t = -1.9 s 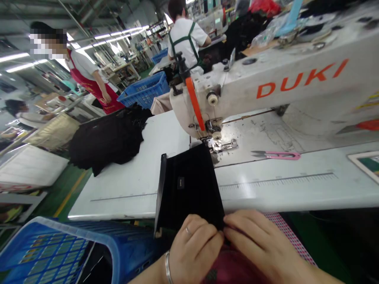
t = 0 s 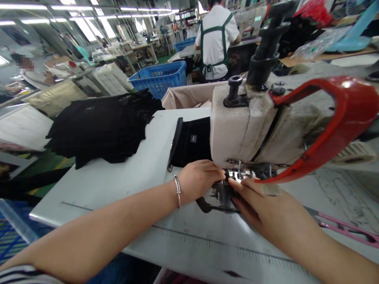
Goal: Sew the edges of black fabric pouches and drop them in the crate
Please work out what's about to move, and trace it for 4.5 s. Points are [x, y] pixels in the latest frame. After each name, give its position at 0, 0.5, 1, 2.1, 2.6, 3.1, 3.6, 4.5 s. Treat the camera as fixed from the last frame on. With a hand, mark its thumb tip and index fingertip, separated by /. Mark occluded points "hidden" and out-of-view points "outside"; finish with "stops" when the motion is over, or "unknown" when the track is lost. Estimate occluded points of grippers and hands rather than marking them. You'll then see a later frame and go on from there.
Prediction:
black fabric zipper pouch: [194, 144] [194, 142] [182, 227] [187, 212] [188, 176] [188, 164] [192, 161] [190, 156]
left hand: [220, 178]/[226, 178] [217, 171]/[223, 172] [216, 197]/[227, 186] [233, 263]/[240, 234] [224, 212]/[232, 196] [219, 192]/[225, 184] [225, 193]/[229, 193] [225, 178]/[226, 179]
right hand: [239, 198]/[230, 184] [245, 193]/[237, 186] [252, 186]/[247, 184] [253, 225]/[234, 221] [249, 205]/[230, 192] [252, 192]/[246, 187] [243, 202]/[233, 198] [245, 189]/[235, 183]

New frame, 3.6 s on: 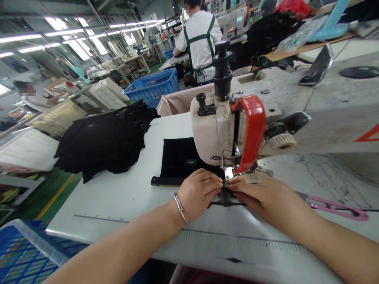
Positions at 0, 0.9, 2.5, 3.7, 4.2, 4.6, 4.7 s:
black fabric zipper pouch: [189, 163] [188, 158] outside hidden hidden hidden hidden
black fabric zipper pouch: [101, 136] [101, 136] [101, 136] [88, 136] [154, 246] [174, 246] [186, 269]
left hand: [222, 188]/[226, 188] [221, 175]/[223, 175] outside [76, 120]/[78, 119] [174, 234]/[172, 202] [177, 236]/[182, 230] [177, 273]/[183, 246]
right hand: [240, 195]/[230, 192] [241, 183]/[232, 179] unknown

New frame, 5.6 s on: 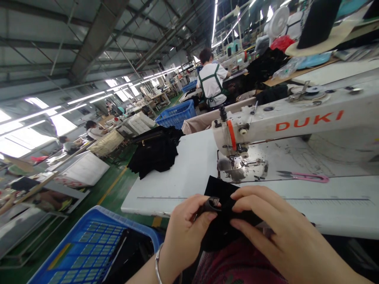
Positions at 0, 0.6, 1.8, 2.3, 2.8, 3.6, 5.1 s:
black fabric zipper pouch: [228, 211] [236, 210] [235, 219] [233, 220] [205, 236] [217, 183] [212, 177]
left hand: [214, 211]/[219, 209] [221, 218]/[222, 210] [215, 218]/[217, 210] [217, 214]/[217, 212] [211, 204]/[215, 206] unknown
right hand: [239, 220]/[236, 215] [240, 219]/[237, 218] [239, 225]/[231, 209] [235, 217]/[230, 219] [234, 232]/[218, 233] [242, 177]/[233, 174] [241, 185]/[232, 182]

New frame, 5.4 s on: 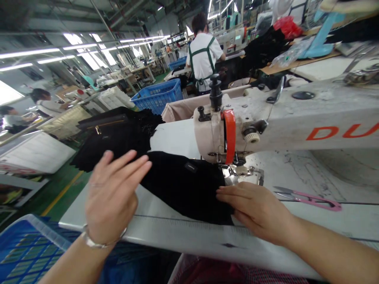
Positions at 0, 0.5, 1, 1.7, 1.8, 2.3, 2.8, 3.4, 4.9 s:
black fabric zipper pouch: [188, 186] [187, 191] [190, 193] [191, 193] [191, 193] [191, 193] [189, 192] [188, 194] [188, 186]
left hand: [139, 187]/[162, 172] [210, 226]/[225, 208] [194, 200]/[199, 198] [195, 200]/[200, 200] [195, 200]/[200, 200] [197, 201]/[202, 200] [197, 210]/[211, 209] [216, 229]/[229, 190] [213, 208]/[226, 181]
right hand: [232, 209]/[215, 201] [254, 180]/[244, 175] [239, 237]/[230, 214] [236, 222]/[228, 218] [237, 223]/[231, 224] [239, 226]/[226, 215] [238, 232]/[229, 232] [236, 232]/[229, 238] [240, 192]/[227, 187]

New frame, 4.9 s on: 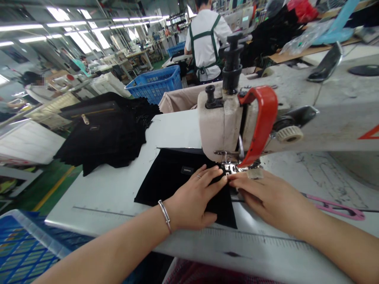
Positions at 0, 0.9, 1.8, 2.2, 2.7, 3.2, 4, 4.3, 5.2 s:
black fabric zipper pouch: [187, 185] [190, 182] [188, 175] [187, 157] [186, 145] [185, 144] [177, 201] [206, 239] [203, 233]
left hand: [215, 211]/[230, 181] [223, 230]/[235, 224] [223, 216]/[230, 215] [218, 189]/[225, 190] [217, 167]/[221, 169] [216, 167]/[221, 166] [209, 181]/[224, 174] [220, 194]/[229, 180] outside/[211, 254]
right hand: [246, 195]/[231, 188] [249, 236]/[240, 237] [245, 229]/[229, 222] [238, 207]/[225, 194] [236, 196]/[226, 185] [237, 195]/[227, 190] [246, 188]/[239, 185] [249, 176]/[243, 176] [250, 227]/[239, 200]

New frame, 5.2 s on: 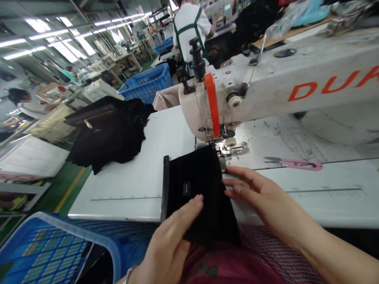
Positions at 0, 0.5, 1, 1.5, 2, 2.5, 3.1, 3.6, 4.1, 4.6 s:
black fabric zipper pouch: [198, 196] [199, 199] [199, 197] [203, 198] [202, 199] [201, 196] [200, 195] [196, 195] [192, 178] [191, 159]
left hand: [187, 232]/[205, 206] [206, 248]/[223, 226] [215, 245]/[228, 237] [164, 232]/[165, 225] [173, 236]/[164, 222] [225, 259]/[241, 250] [229, 254]/[239, 249] [224, 234]/[236, 211] [224, 224]/[228, 216] [215, 197]/[226, 194]
right hand: [234, 186]/[227, 170] [230, 245]/[231, 253] [236, 255]/[234, 251] [221, 250]/[223, 247] [238, 252]/[242, 258] [239, 254]/[243, 264] [242, 264]/[247, 275] [257, 263]/[234, 257] [238, 224]/[225, 224] [235, 198]/[221, 194]

